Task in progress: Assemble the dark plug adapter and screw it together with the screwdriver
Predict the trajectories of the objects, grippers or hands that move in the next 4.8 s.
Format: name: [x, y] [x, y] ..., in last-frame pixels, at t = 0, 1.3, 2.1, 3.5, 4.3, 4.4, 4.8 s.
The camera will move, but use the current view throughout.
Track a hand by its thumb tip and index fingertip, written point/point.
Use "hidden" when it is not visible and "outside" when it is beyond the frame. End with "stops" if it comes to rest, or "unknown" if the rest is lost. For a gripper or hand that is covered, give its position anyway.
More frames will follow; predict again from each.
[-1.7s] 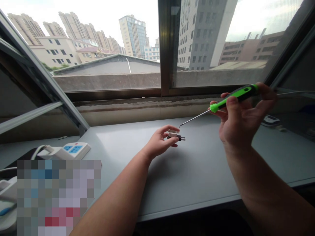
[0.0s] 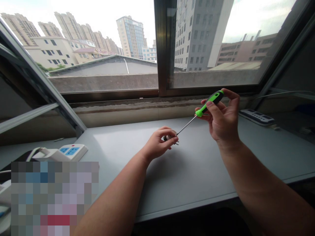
green and black screwdriver: [204, 109] [205, 113] [197, 117] [191, 121] [193, 125] stops
dark plug adapter with white socket: [169, 138] [173, 136] [175, 138] [175, 140] stops
left hand: [180, 139]/[178, 142] [177, 143]/[178, 129] [179, 144]/[180, 133] [180, 146]/[181, 138] [181, 147]/[181, 141] stops
right hand: [209, 102]/[222, 93] [203, 117]/[231, 98] [193, 125]/[218, 105] [196, 127]/[201, 111] [193, 134]/[210, 117] [199, 131]/[203, 121] [204, 127]/[203, 121]

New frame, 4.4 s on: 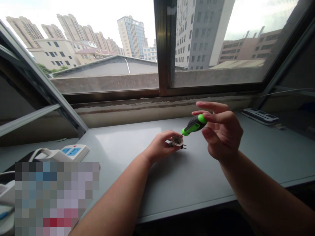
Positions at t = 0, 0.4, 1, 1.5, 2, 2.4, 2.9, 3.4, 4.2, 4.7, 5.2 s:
green and black screwdriver: [191, 127] [194, 127] [191, 125] [190, 128] [195, 128] [189, 127] [189, 127] [192, 126] [192, 126] [220, 105] [199, 118]
dark plug adapter with white socket: [177, 142] [177, 143] [178, 142] [177, 142] [176, 141] [175, 140] [175, 141] [175, 141] [175, 141] [171, 135] [167, 129]
small screw: hidden hidden hidden hidden hidden hidden hidden hidden hidden [183, 133] [165, 143]
left hand: [182, 148]/[182, 142] [182, 149]/[183, 142] [182, 149]/[183, 141] [181, 149]/[182, 142] [181, 147]/[181, 140] [179, 146]/[179, 138] [179, 147]/[179, 140] [180, 148]/[180, 139] [179, 148]/[180, 139] [174, 142]/[176, 132] [169, 131]/[160, 130]
right hand: [200, 132]/[204, 121] [206, 127]/[205, 121] [202, 128]/[199, 116] [196, 130]/[197, 121] [206, 134]/[204, 122] [200, 131]/[195, 122] [192, 132]/[199, 123] [194, 129]/[205, 124] [194, 127]/[203, 122] [235, 98]/[248, 86] [203, 105]/[206, 105]

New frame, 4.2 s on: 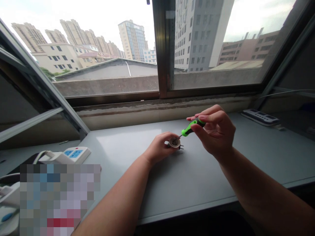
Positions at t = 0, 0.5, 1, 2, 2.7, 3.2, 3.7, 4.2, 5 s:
green and black screwdriver: [190, 128] [218, 108] [198, 120] [192, 139] stops
dark plug adapter with white socket: [175, 143] [171, 136] [167, 130] [145, 124] [154, 126] [171, 139] [170, 140] [170, 137] [170, 136]
small screw: hidden [181, 135] [165, 144] [165, 144] hidden hidden hidden hidden hidden
left hand: [179, 149]/[180, 141] [174, 143]/[176, 133] [169, 132]/[160, 132] [152, 121]/[146, 117] [157, 130]/[156, 123] [172, 144]/[174, 137] [174, 145]/[173, 138] [174, 141]/[171, 135] [174, 139]/[172, 130]
right hand: [192, 129]/[201, 124] [232, 100]/[244, 88] [203, 107]/[205, 106] [183, 131]/[181, 127] [166, 143]/[168, 145] [184, 128]/[180, 128] [178, 137]/[175, 139] [176, 139]/[173, 136] [175, 137]/[173, 129]

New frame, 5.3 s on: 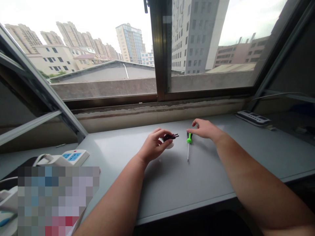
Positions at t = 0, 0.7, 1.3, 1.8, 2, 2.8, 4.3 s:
green and black screwdriver: [189, 139] [194, 111] [187, 118] [187, 119] [186, 119] [179, 122] [180, 123]
dark plug adapter with white socket: [169, 139] [172, 146] stops
left hand: [172, 141]/[174, 137] [174, 150]/[177, 146] stops
right hand: [186, 131]/[193, 128] [194, 112]/[205, 92] [187, 120]/[193, 99] [186, 122]/[192, 100] [184, 124]/[190, 101] [182, 113]/[175, 105] [174, 113]/[176, 105]

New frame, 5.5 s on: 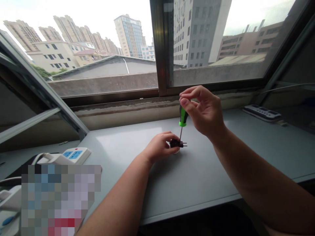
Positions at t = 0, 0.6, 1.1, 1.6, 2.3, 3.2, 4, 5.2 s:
green and black screwdriver: [183, 119] [180, 119] [180, 120] [183, 119] [189, 112] [203, 133] stops
dark plug adapter with white socket: [176, 144] [176, 144] [176, 144] [176, 144] [176, 142] [169, 126] [188, 120] [168, 134]
left hand: [179, 149]/[182, 144] [179, 149]/[182, 144] [179, 149]/[182, 144] [179, 149]/[181, 144] [178, 149]/[181, 144] [172, 132]/[163, 135] [171, 137]/[165, 127] [145, 123]/[143, 121]
right hand: [182, 103]/[184, 103] [180, 106]/[176, 102] [178, 110]/[176, 104] [179, 111]/[180, 102] [191, 104]/[192, 90] [180, 119]/[177, 117] [186, 118]/[187, 120] [199, 115]/[202, 118]

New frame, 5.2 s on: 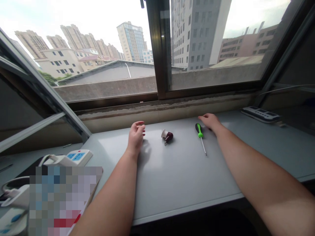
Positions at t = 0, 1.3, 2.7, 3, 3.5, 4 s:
green and black screwdriver: [201, 135] [195, 116] [182, 123] stops
dark plug adapter with white socket: [167, 137] [177, 144] [177, 147] stops
left hand: [145, 127]/[143, 124] [177, 153]/[181, 144] [177, 150]/[182, 149] [177, 151]/[184, 147] stops
right hand: [198, 118]/[201, 120] [193, 107]/[196, 97] [178, 121]/[185, 103] [177, 121]/[183, 104] [182, 112]/[181, 103] [191, 104]/[188, 103]

